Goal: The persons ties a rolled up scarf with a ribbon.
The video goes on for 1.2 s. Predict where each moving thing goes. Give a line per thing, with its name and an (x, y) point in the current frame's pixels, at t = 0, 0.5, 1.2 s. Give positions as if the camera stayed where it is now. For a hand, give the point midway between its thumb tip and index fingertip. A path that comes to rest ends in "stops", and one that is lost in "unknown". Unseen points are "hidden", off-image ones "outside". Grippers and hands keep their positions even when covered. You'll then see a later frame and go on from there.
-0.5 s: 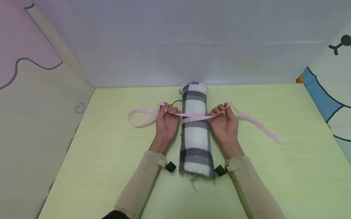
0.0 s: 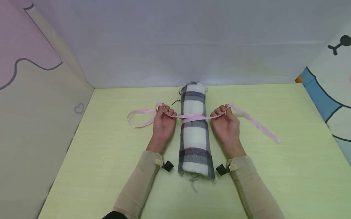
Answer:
left hand: (162, 105) (171, 107) (185, 106)
right hand: (227, 106) (220, 106) (206, 108)

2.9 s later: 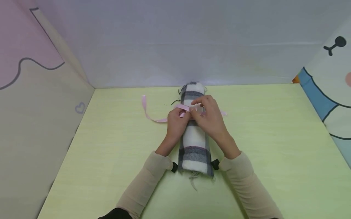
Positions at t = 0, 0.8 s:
pink satin ribbon: (186, 109) (195, 113)

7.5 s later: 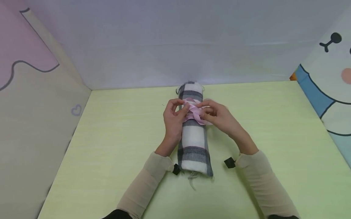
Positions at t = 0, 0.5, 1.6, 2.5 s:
right hand: (198, 111) (201, 113) (200, 115) (206, 111)

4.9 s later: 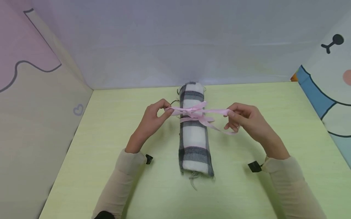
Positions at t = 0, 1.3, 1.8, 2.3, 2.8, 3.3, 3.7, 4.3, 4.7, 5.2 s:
left hand: (172, 110) (168, 114) (151, 113) (141, 110) (134, 112) (130, 116) (127, 117) (125, 117) (122, 118) (120, 119)
right hand: (227, 117) (248, 118) (257, 113) (263, 111) (264, 115) (265, 116) (270, 115) (276, 109) (278, 111) (279, 113)

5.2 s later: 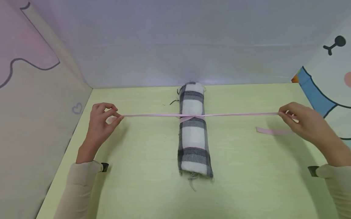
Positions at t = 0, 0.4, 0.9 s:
left hand: (120, 118) (119, 118) (109, 118)
right hand: (278, 114) (278, 114) (292, 113)

